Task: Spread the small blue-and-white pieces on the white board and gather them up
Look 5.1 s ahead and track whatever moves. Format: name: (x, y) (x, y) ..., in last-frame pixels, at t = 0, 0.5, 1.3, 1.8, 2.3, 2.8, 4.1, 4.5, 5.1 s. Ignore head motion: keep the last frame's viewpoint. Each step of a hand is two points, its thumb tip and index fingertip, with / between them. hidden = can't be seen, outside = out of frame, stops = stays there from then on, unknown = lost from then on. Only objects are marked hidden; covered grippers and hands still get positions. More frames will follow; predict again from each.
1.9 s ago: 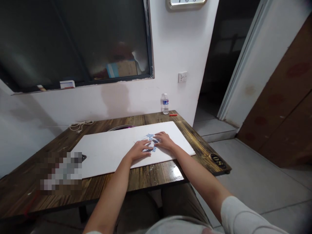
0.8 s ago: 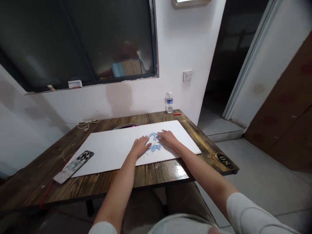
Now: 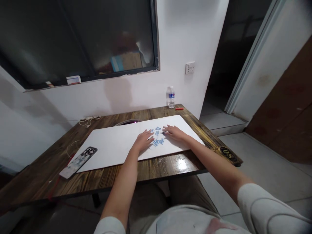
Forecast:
left hand: (154, 138)/(155, 133) (158, 144)/(160, 138) (172, 139)/(169, 132) (168, 140)/(168, 136) (164, 145)/(165, 141) (169, 153)/(170, 143) (159, 146)/(160, 148) (154, 143)/(155, 144) (154, 143)/(154, 147)
right hand: (165, 133)/(161, 130) (171, 133)/(169, 131) (176, 130)/(172, 128) (175, 130)/(169, 128) (174, 132)/(171, 132) (169, 141)/(166, 140) (164, 144)/(163, 144) (164, 145)/(162, 144) (166, 140)/(164, 139)

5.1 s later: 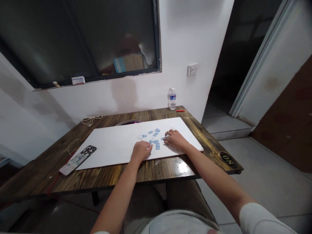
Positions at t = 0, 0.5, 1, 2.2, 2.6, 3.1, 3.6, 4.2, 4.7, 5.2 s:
left hand: (152, 145)/(152, 149) (151, 145)/(151, 147) (150, 144)/(150, 144) (158, 141)/(156, 137) (158, 141)/(156, 137) (152, 138)/(150, 133) (141, 138)/(143, 136) (137, 141)/(139, 140) (136, 142)/(139, 142) (136, 140)/(140, 138)
right hand: (164, 142)/(163, 141) (162, 150)/(159, 149) (161, 149)/(157, 145) (160, 134)/(159, 131) (158, 137)/(156, 132) (156, 139)/(152, 135) (154, 141)/(153, 137) (150, 148)/(146, 142) stops

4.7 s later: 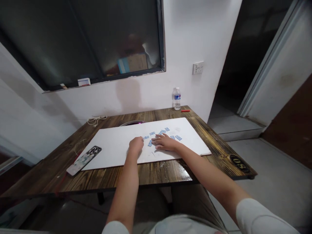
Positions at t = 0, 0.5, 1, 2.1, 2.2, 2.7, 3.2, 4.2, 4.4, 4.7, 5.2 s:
left hand: (141, 142)/(143, 142) (141, 140)/(144, 139) (152, 155)/(158, 152) (155, 162)/(156, 155) (155, 161)/(156, 154) (159, 145)/(160, 138) (158, 142)/(159, 140) (154, 137)/(158, 135) (154, 137)/(158, 135) (155, 136)/(157, 134) (155, 133)/(154, 134)
right hand: (155, 148)/(151, 144) (156, 148)/(151, 143) (160, 147)/(156, 149) (170, 131)/(164, 131) (168, 134)/(163, 134) (167, 137)/(160, 134) (167, 134)/(162, 132) (169, 141)/(169, 139) (168, 140)/(169, 138) (162, 136)/(167, 136) (163, 141)/(164, 139)

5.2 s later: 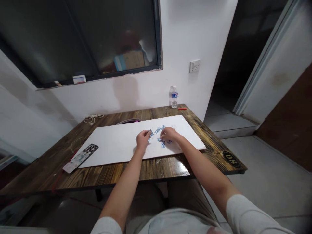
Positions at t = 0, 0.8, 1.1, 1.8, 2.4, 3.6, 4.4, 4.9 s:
small blue-and-white piece: hidden hidden hidden hidden (175, 135) (174, 135) (156, 132) (156, 132)
small blue-and-white piece: (160, 140) (160, 140) (160, 140) (155, 131) (153, 132) hidden hidden hidden
left hand: (151, 131)/(151, 132) (152, 134)/(151, 131) (151, 132)/(150, 131) (154, 131)/(152, 134) (154, 131)/(153, 134) (151, 132)/(150, 132) (156, 133)/(154, 134) (156, 134)/(155, 135)
right hand: (160, 138)/(161, 136) (162, 142)/(160, 140) (162, 142)/(160, 139) (155, 130)/(157, 131) (153, 132)/(156, 132) (174, 137)/(174, 134) (155, 131)/(158, 131) (155, 132)/(158, 132)

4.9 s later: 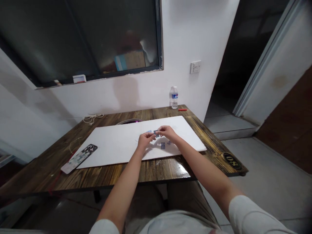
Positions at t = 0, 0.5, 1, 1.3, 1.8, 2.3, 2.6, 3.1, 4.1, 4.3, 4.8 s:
small blue-and-white piece: (170, 142) (170, 142) (170, 142) (170, 142) (170, 142) (170, 142) (170, 142) (169, 142) (157, 134) (157, 135) (158, 137)
small blue-and-white piece: (170, 137) (170, 137) (170, 137) (170, 136) (161, 136) (157, 134) (157, 134) hidden hidden hidden hidden
right hand: (155, 133)/(158, 133) (166, 133)/(167, 131) (171, 140)/(169, 135) (171, 140)/(170, 135) (158, 135)/(162, 132) (155, 134)/(158, 132) (155, 134)/(157, 134) (168, 143)/(169, 138) (157, 139)/(159, 134) (157, 139)/(158, 133) (157, 137)/(162, 136)

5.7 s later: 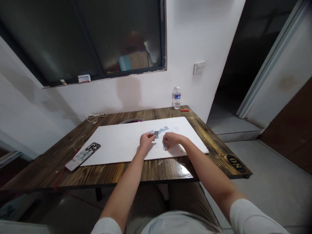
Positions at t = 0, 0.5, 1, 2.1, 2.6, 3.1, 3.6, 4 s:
small blue-and-white piece: (165, 146) (164, 146) (165, 146) (165, 146) (164, 142) (159, 133) stops
right hand: (166, 151)/(165, 144) (167, 151)/(162, 143) (166, 150)/(162, 145) (166, 150)/(164, 145) (163, 147)/(162, 143) (157, 136)/(160, 134) (157, 130)/(161, 131) (156, 131)/(161, 131)

